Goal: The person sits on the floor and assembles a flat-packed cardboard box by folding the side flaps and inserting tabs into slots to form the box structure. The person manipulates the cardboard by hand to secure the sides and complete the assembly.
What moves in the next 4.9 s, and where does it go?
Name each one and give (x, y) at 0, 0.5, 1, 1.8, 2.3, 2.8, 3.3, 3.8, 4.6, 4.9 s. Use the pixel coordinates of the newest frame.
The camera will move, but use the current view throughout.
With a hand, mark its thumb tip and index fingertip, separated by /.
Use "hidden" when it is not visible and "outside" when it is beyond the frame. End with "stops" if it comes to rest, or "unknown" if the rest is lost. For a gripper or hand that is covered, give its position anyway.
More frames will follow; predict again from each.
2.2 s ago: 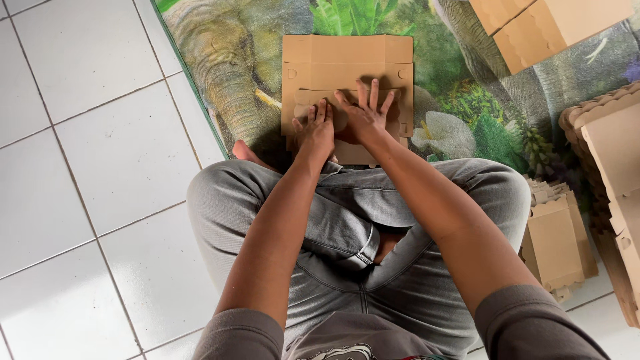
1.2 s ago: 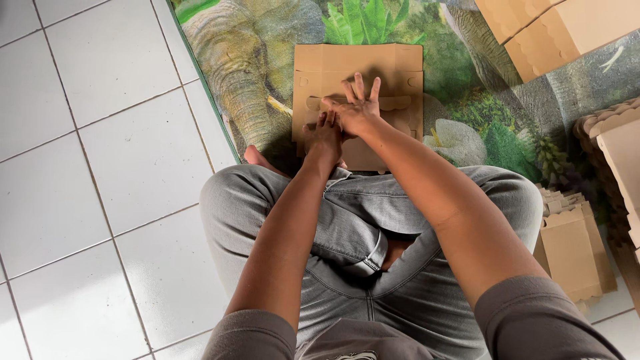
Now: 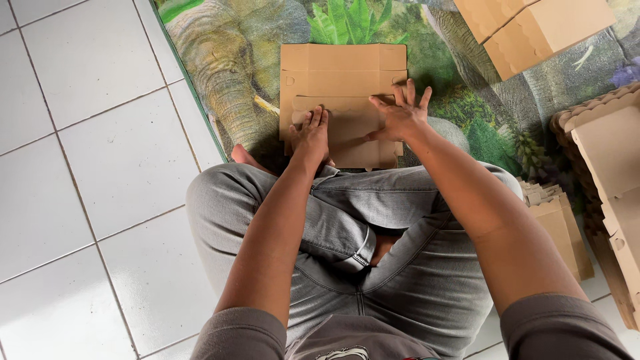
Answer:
flat brown cardboard box blank: (343, 103) (344, 103) (343, 105) (350, 95) (440, 20) (362, 61) (352, 81) (345, 85) stops
left hand: (324, 156)/(324, 114) (328, 163)/(324, 114) (328, 162)/(323, 118) (308, 103)/(303, 99) (321, 13)/(318, 10) unknown
right hand: (365, 139)/(373, 97) (374, 139)/(391, 99) (385, 130)/(397, 100) (416, 119)/(411, 110) (400, 106)/(429, 71) (406, 108)/(398, 97) (392, 139)/(392, 133) (384, 138)/(397, 132) (380, 166)/(378, 143) (376, 181)/(373, 150)

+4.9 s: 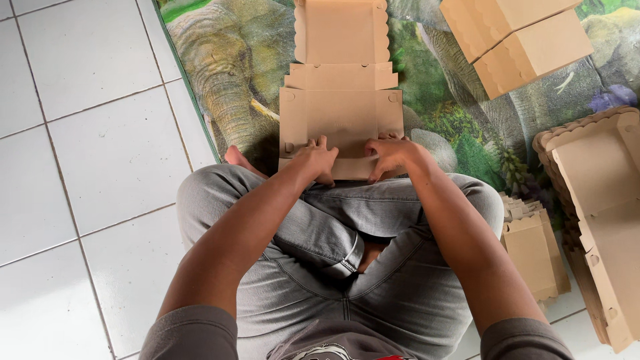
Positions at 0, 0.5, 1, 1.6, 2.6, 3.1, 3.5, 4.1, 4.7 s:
left hand: (334, 183)/(333, 152) (323, 143)/(317, 138) (320, 142)/(306, 128) (320, 138)/(304, 137) stops
right hand: (369, 185)/(367, 156) (369, 141)/(379, 136) (375, 143)/(387, 133) (383, 151)/(371, 144) (392, 147)/(364, 159) (353, 156)/(338, 157) (326, 161)/(313, 161) (343, 163)/(324, 165) (397, 164)/(380, 161)

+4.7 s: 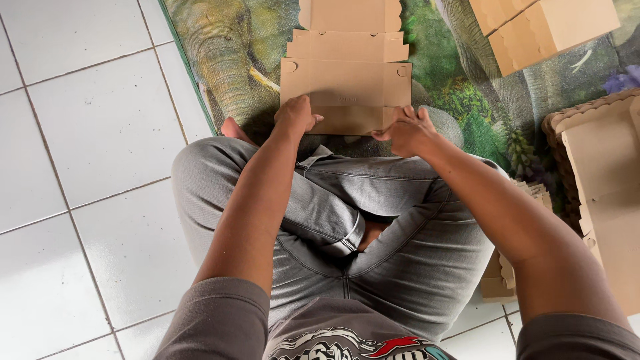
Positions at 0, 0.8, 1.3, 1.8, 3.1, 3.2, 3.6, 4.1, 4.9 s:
flat brown cardboard box blank: (347, 65) (346, 63) (356, 81) (368, 65) (355, 71) stops
left hand: (321, 116)/(305, 109) (319, 123)/(319, 118) (295, 118)/(306, 119) (329, 74)/(336, 38) (309, 115)/(326, 94) (308, 113)/(326, 94) (300, 117)/(324, 94) (291, 117)/(318, 94) (299, 114)/(320, 94)
right hand: (400, 143)/(382, 139) (441, 127)/(431, 107) (397, 149)/(398, 108) (394, 109)/(400, 100) (400, 129)/(382, 115) (400, 136)/(377, 129) (402, 132)/(370, 132) (381, 129)/(352, 125) (329, 126)/(311, 120)

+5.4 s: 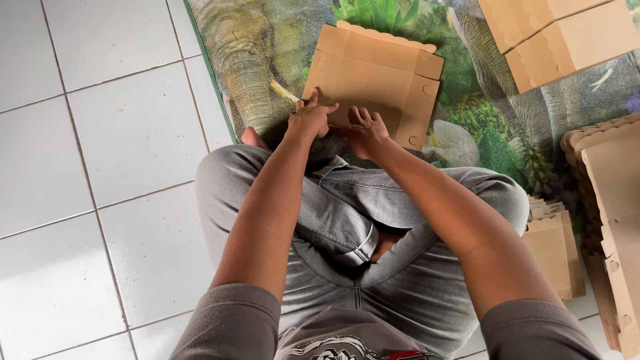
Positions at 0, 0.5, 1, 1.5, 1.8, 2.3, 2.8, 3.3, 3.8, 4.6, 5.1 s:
flat brown cardboard box blank: (374, 85) (373, 85) (373, 83) (374, 85) (373, 85) (375, 88) (382, 81) (374, 58) (365, 79) stops
left hand: (323, 124)/(337, 106) (319, 126)/(337, 107) (318, 126)/(337, 106) (318, 126)/(337, 105) (320, 128)/(337, 109) (324, 104)/(313, 89) (313, 86)/(311, 79) (287, 65)/(306, 70) (335, 96)/(335, 84) (364, 160)/(372, 138) (359, 156)/(376, 136)
right hand: (351, 136)/(334, 131) (371, 139)/(351, 136) (394, 141)/(374, 142) (413, 148)/(392, 146) (419, 149)/(404, 149) (432, 117)/(444, 101) (442, 99)/(442, 94) (454, 85)/(446, 85) (416, 122)/(430, 109) (417, 128)/(422, 132) (394, 163)/(389, 153)

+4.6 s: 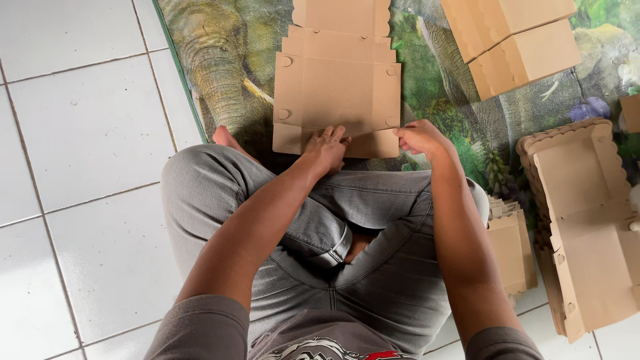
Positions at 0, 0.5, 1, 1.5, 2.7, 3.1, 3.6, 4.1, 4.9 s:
left hand: (342, 162)/(349, 140) (337, 157)/(353, 138) (334, 163)/(353, 143) (332, 162)/(353, 140) (332, 164)/(351, 142) (332, 163)/(352, 141) (330, 165)/(351, 141) (330, 164)/(352, 141) (342, 168)/(343, 156)
right hand: (393, 131)/(397, 135) (371, 164)/(366, 155) (380, 166)/(371, 151) (390, 159)/(372, 141) (385, 166)/(374, 164) (389, 167)/(371, 153) (393, 159)/(372, 137) (387, 165)/(374, 163) (373, 144)/(369, 119)

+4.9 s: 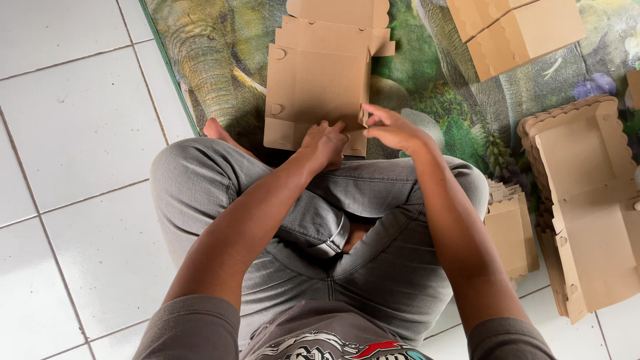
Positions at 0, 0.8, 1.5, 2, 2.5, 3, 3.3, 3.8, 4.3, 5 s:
left hand: (338, 157)/(338, 145) (337, 157)/(344, 143) (338, 158)/(343, 131) (337, 157)/(344, 130) (337, 158)/(345, 128) stops
right hand: (368, 131)/(363, 106) (365, 144)/(353, 115) (382, 148)/(370, 126) (380, 154)/(366, 129) (382, 146)/(368, 117) (378, 130)/(368, 100) (380, 124)/(370, 90) (385, 111)/(370, 76) (390, 96)/(371, 59) (394, 108)/(366, 76)

